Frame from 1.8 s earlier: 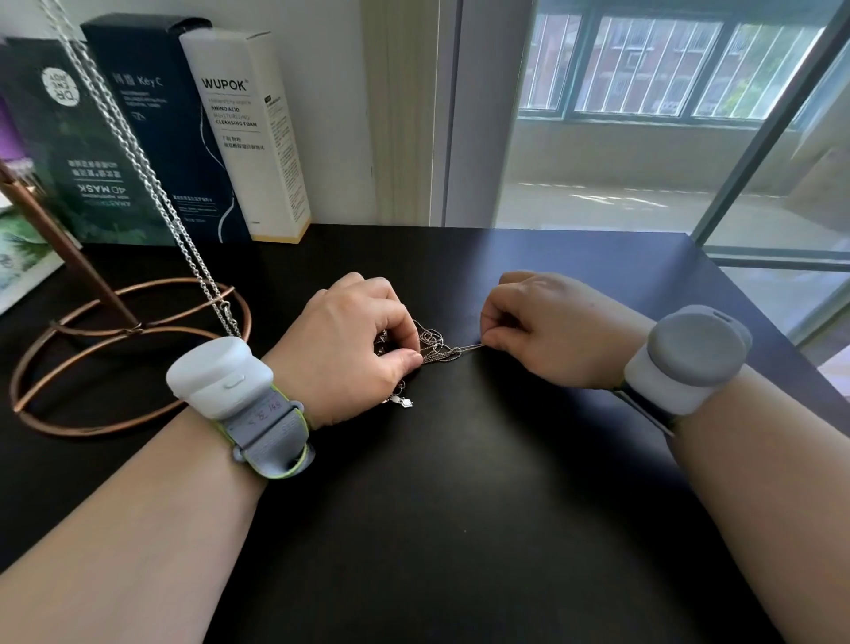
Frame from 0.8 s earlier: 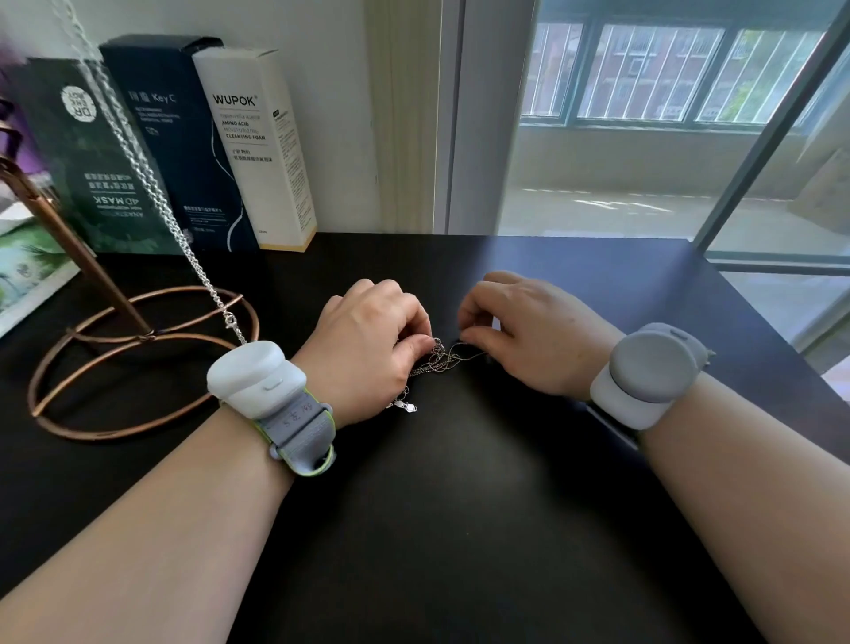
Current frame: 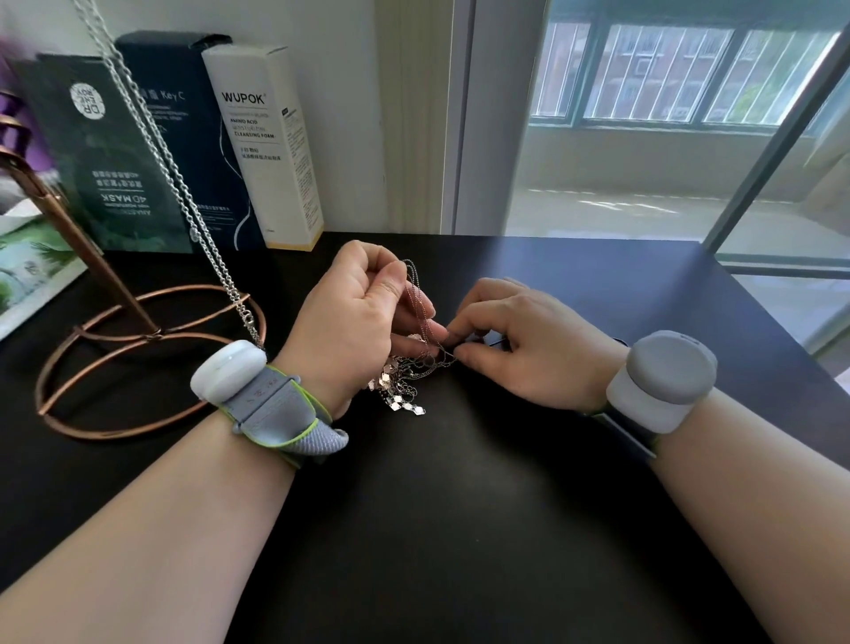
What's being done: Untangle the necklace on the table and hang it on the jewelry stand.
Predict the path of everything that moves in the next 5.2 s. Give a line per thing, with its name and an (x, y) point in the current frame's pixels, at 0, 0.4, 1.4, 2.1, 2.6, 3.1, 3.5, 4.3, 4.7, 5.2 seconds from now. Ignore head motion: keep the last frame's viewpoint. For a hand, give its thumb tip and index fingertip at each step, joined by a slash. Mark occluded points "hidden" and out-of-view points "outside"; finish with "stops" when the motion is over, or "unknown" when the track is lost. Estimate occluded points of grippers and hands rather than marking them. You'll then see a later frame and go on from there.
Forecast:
thin chain necklace with green pendant: (444, 355) (452, 339) (526, 320) (527, 317) (529, 322) (524, 313) (527, 300) (551, 290) (544, 303) (517, 335)
tangled silver necklaces with charms: (406, 369) (402, 369) (440, 363) (484, 355) (452, 364) (439, 361) (440, 354) (448, 358) stops
left hand: (397, 259)/(404, 272) (374, 249)/(385, 264) (432, 320)/(424, 319) (493, 318)/(498, 284) (483, 274)/(493, 308) (458, 262)/(468, 294) (465, 268)/(468, 302) (472, 295)/(474, 305) (474, 289)/(476, 304) (479, 285)/(484, 300)
right hand: (453, 348)/(435, 345) (461, 325)/(459, 332) (511, 259)/(513, 270) (511, 263)/(515, 273) (514, 270)/(514, 280) (524, 319)/(515, 303) (525, 285)/(524, 293) (558, 254)/(552, 258) (554, 270)/(553, 276) (486, 306)/(480, 296)

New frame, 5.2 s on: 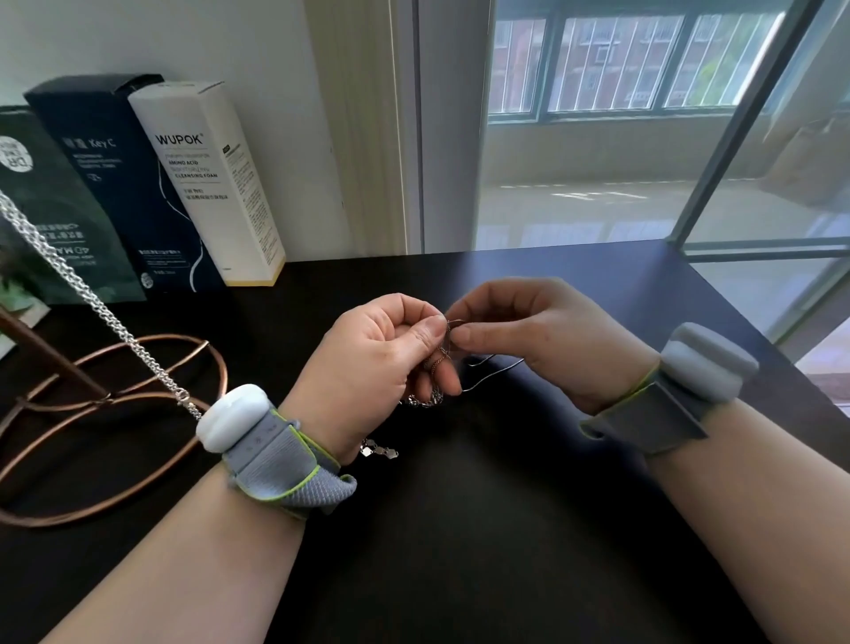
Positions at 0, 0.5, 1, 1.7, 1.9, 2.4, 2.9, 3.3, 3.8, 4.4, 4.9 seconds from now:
thin chain necklace with green pendant: (485, 365) (482, 356) (489, 341) (510, 332) (511, 337) (518, 338) (502, 342) (515, 362) (529, 362) (532, 359) (494, 351)
tangled silver necklaces with charms: (417, 401) (429, 407) (428, 397) (424, 385) (426, 381) (414, 382) (488, 353) (442, 385) (413, 377) (419, 374) (417, 388)
left hand: (442, 317)/(448, 332) (450, 311)/(460, 341) (455, 347)/(470, 340) (404, 312)/(428, 313) (385, 306)/(407, 310) (392, 323)/(416, 334) (498, 363)/(488, 345) (471, 334)/(474, 336) (392, 284)/(405, 291) (412, 291)/(418, 305) (410, 292)/(420, 303)
right hand: (451, 337)/(444, 327) (466, 301)/(454, 313) (486, 276)/(466, 294) (512, 264)/(494, 283) (514, 268)/(496, 288) (516, 263)/(499, 285) (498, 262)/(487, 279) (499, 268)/(493, 280) (515, 271)/(511, 281) (521, 266)/(512, 283) (477, 309)/(477, 327)

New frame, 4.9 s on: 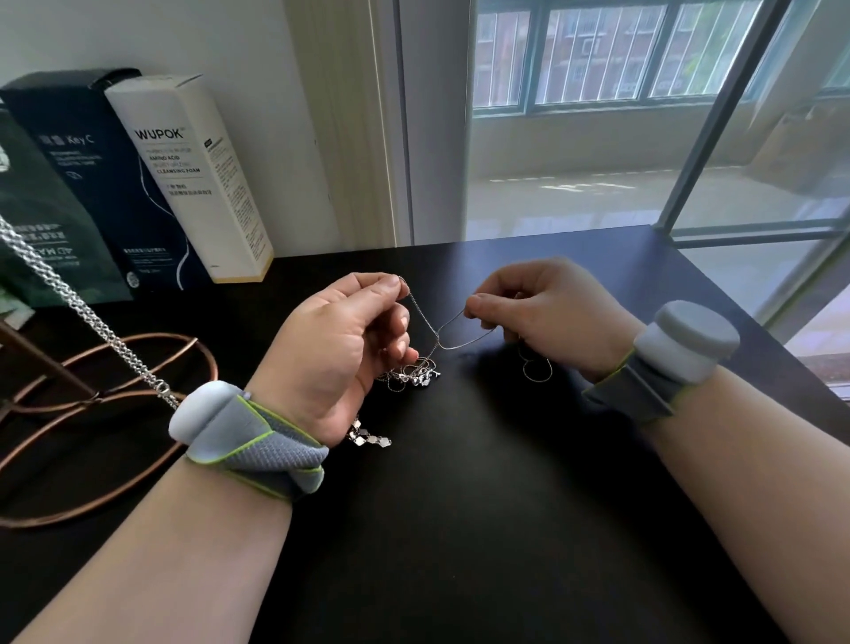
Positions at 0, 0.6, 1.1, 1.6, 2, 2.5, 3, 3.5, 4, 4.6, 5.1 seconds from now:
thin chain necklace with green pendant: (485, 337) (446, 371) (458, 384) (478, 349) (478, 342) (489, 340) (456, 311) (450, 313) (442, 310) (496, 342) (524, 337)
tangled silver necklaces with charms: (408, 376) (399, 375) (397, 374) (408, 367) (416, 367) (416, 366) (417, 363) (419, 361) (411, 356) (425, 366) (416, 375)
left hand: (399, 281)/(408, 291) (402, 267)/(421, 271) (386, 250)/(401, 258) (424, 319)/(414, 297) (445, 340)/(445, 331) (438, 319)/(443, 325) (423, 294)/(438, 315) (422, 285)/(431, 319) (422, 285)/(432, 320) (444, 316)/(426, 352) (430, 311)/(419, 344)
right hand: (466, 296)/(467, 315) (415, 351)/(405, 340) (418, 351)/(418, 351) (451, 302)/(437, 308) (456, 304)/(443, 314) (458, 304)/(447, 311) (462, 345)/(442, 326) (450, 348)/(441, 339) (437, 322)/(444, 346) (460, 315)/(470, 330) (500, 326)/(490, 315)

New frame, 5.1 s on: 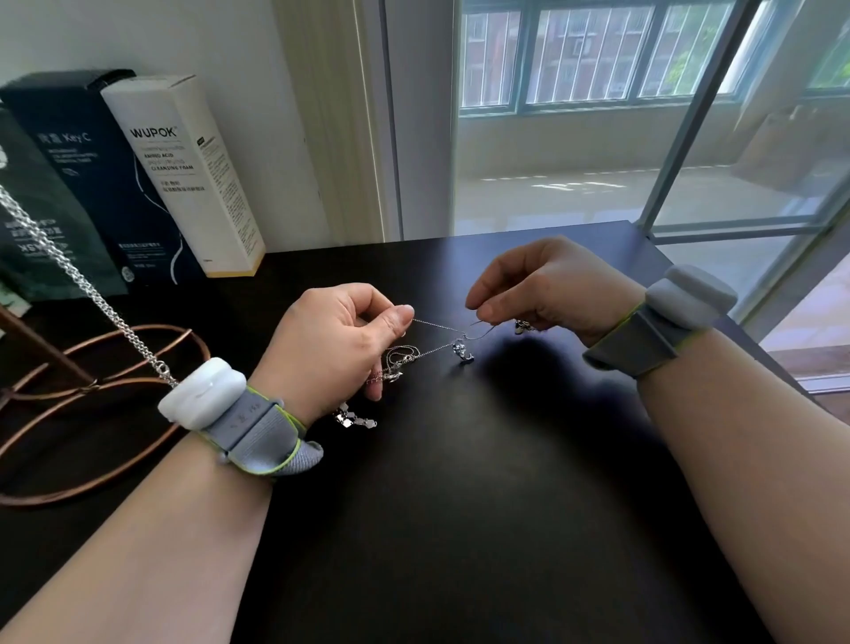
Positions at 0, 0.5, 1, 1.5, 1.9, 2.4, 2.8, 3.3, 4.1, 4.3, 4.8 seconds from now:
thin chain necklace with green pendant: (502, 325) (519, 310) (504, 342) (453, 353) (444, 352) (469, 359) (467, 358) (466, 365) (485, 358) (486, 355) (470, 367)
tangled silver necklaces with charms: (400, 361) (397, 356) (405, 375) (400, 379) (399, 378) (396, 378) (402, 369) (461, 377) (441, 372) (438, 370) (409, 375)
left hand: (413, 300)/(402, 332) (412, 303)/(396, 334) (424, 322)/(411, 350) (417, 309)/(414, 329) (414, 314)/(407, 331) (404, 319)/(394, 337) (405, 325)/(397, 337) (463, 363)/(454, 356) (445, 304)/(446, 314) (439, 297)/(442, 309) (413, 279)/(424, 289)
right hand: (480, 315)/(470, 304) (493, 286)/(482, 279) (488, 323)/(474, 318) (435, 343)/(426, 332) (442, 348)/(439, 343) (470, 365)/(471, 357) (481, 365)/(475, 353) (468, 358)/(467, 356) (471, 329)/(470, 331) (467, 305)/(468, 308) (451, 290)/(456, 298)

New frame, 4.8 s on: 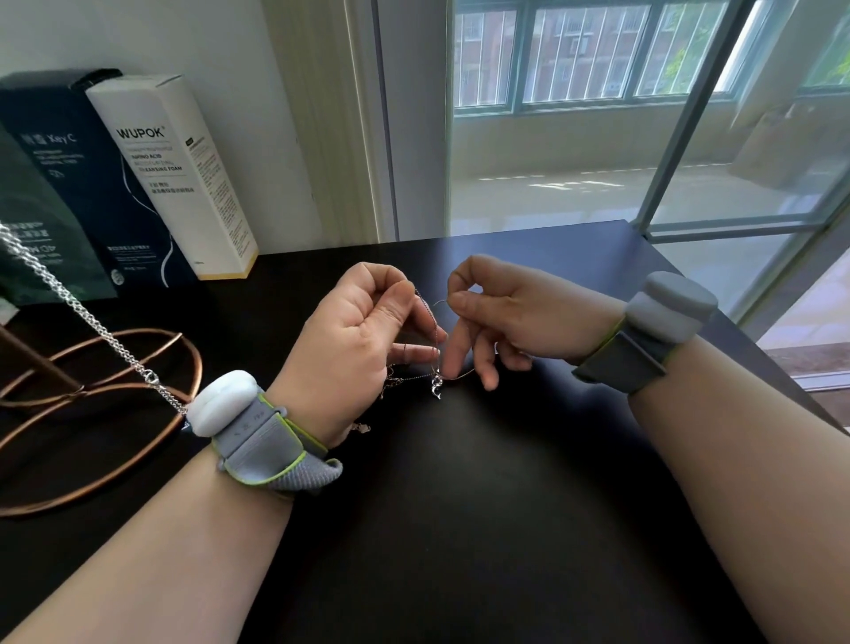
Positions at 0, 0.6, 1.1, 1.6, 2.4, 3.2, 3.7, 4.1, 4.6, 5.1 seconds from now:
thin chain necklace with green pendant: (465, 369) (444, 364) (450, 354) (456, 344) (457, 361) (462, 358) (491, 330) (486, 333) (503, 342) (528, 371)
tangled silver necklaces with charms: (402, 378) (387, 381) (386, 377) (385, 367) (392, 371) (383, 365) (393, 373) (439, 383) (355, 397) (355, 397)
left hand: (407, 280)/(417, 291) (375, 266)/(386, 282) (361, 260)/(376, 274) (358, 269)/(368, 276) (420, 314)/(417, 322) (384, 284)/(402, 296) (424, 332)/(429, 339) (440, 363)/(438, 362) (447, 308)/(462, 309) (441, 225)/(457, 243)
right hand: (446, 291)/(450, 300) (434, 354)/(428, 348) (401, 365)/(413, 356) (423, 326)/(427, 329) (431, 318)/(424, 315) (443, 335)/(439, 334) (478, 269)/(478, 269) (467, 273)/(467, 275) (460, 272)/(458, 276) (498, 263)/(493, 275)

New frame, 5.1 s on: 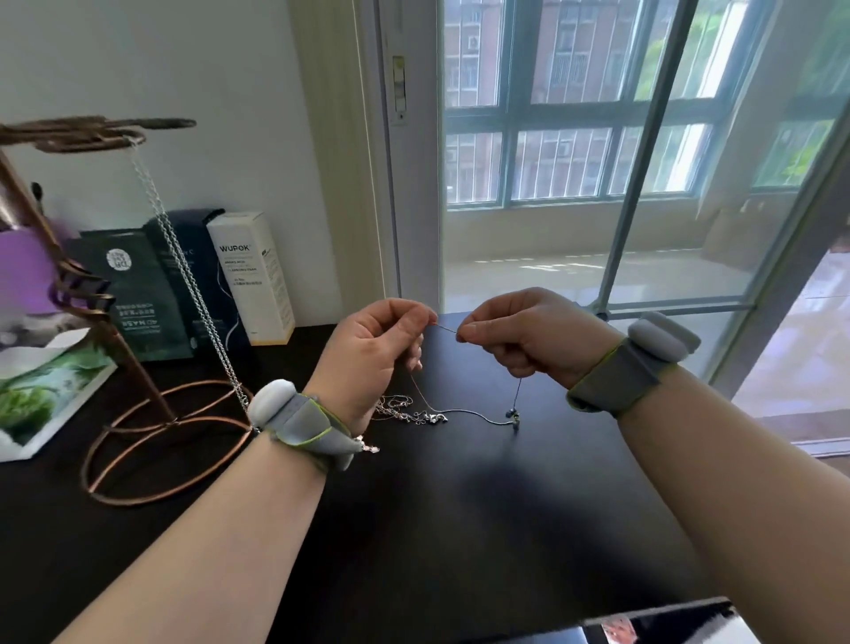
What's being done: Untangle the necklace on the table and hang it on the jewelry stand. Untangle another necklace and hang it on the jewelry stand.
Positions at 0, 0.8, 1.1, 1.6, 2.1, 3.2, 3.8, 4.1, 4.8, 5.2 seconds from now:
thin chain necklace with green pendant: (481, 398) (385, 436) (244, 446) outside outside outside outside outside stops
tangled silver necklaces with charms: (398, 412) (398, 412) (398, 412) (398, 412) (398, 412) (398, 412) (398, 412) (398, 412) (398, 412) (375, 419)
left hand: (427, 311)/(436, 321) (349, 274)/(363, 256) (196, 271)/(229, 282) outside outside outside outside outside (343, 422)/(341, 410) (367, 398)/(380, 379)
right hand: (462, 333)/(461, 341) (374, 269)/(372, 283) (218, 248)/(224, 260) outside outside outside outside (33, 327)/(55, 323) (364, 411)/(356, 411) (391, 415)/(389, 407)

